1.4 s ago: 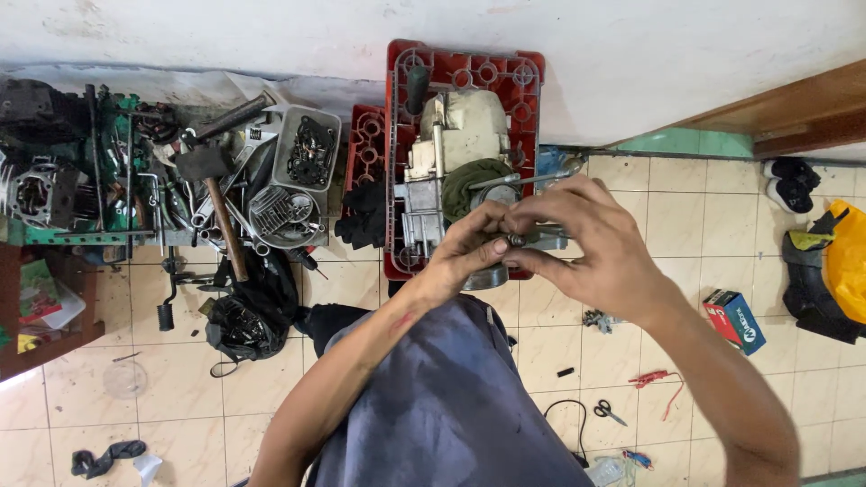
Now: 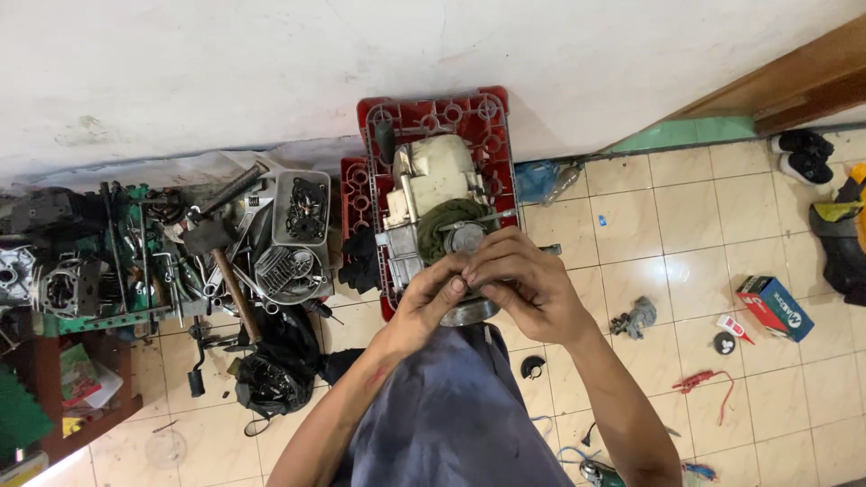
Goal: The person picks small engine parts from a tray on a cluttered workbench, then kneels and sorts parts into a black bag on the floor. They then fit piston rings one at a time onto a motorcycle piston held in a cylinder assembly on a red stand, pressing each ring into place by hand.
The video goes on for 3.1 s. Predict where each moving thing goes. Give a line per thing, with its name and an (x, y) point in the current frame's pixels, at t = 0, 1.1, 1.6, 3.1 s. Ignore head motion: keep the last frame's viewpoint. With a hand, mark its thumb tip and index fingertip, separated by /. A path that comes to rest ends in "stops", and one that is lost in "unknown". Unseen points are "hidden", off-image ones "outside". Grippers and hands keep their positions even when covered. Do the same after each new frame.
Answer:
left hand: (463, 283)/(477, 277) (471, 298)/(461, 270) (471, 293)/(476, 275) (464, 304)/(455, 311)
right hand: (478, 293)/(477, 280) (526, 271)/(523, 258) (548, 289)/(543, 277) (499, 281)/(503, 265)

